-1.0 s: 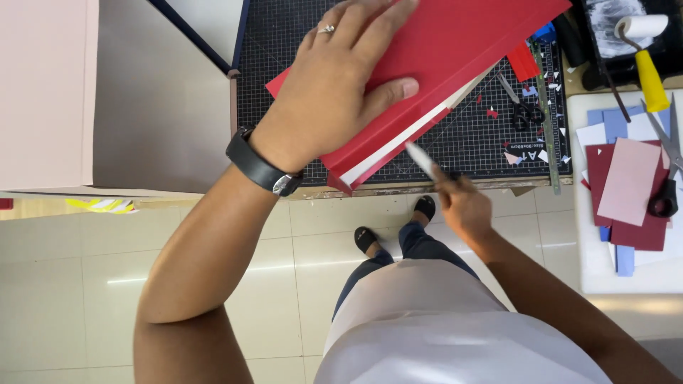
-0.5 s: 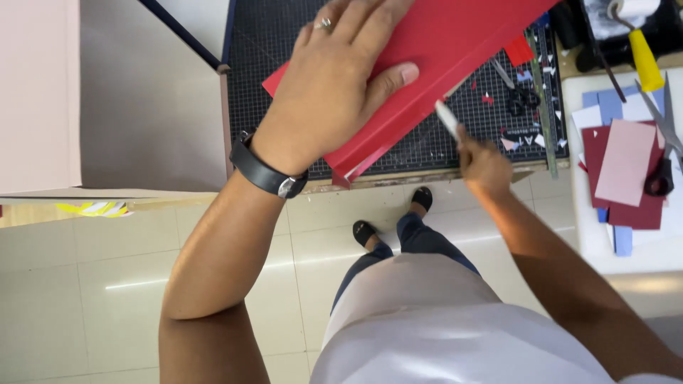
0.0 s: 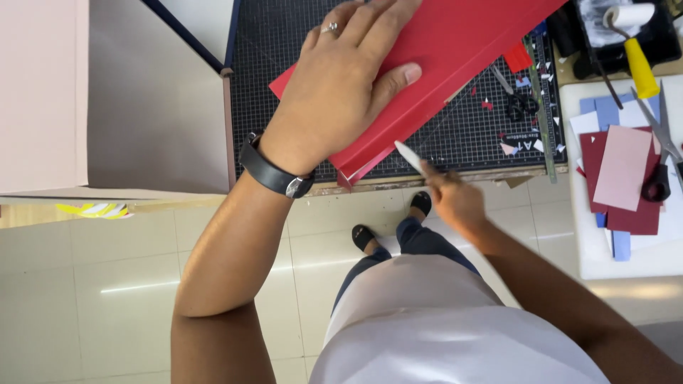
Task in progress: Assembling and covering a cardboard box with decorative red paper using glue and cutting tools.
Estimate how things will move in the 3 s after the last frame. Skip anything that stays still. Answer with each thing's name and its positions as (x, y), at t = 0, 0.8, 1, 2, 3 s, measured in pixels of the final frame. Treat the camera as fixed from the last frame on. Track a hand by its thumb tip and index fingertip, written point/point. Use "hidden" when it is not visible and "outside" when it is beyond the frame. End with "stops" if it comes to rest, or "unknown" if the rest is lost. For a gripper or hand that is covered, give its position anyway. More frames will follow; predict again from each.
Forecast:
white bone folder: (411, 158) (408, 157) (451, 121) (443, 128) (374, 192)
red paper-covered box: (429, 64) (433, 64) (426, 63) (423, 64) (406, 81)
left hand: (415, 68)/(413, 0) (418, 68)/outside (414, 68)/outside (414, 62)/(411, 0) (410, 58)/(398, 42)
right hand: (439, 180)/(434, 170) (426, 187)/(419, 163) (454, 150)/(458, 138) (448, 158)/(446, 140) (404, 216)/(393, 197)

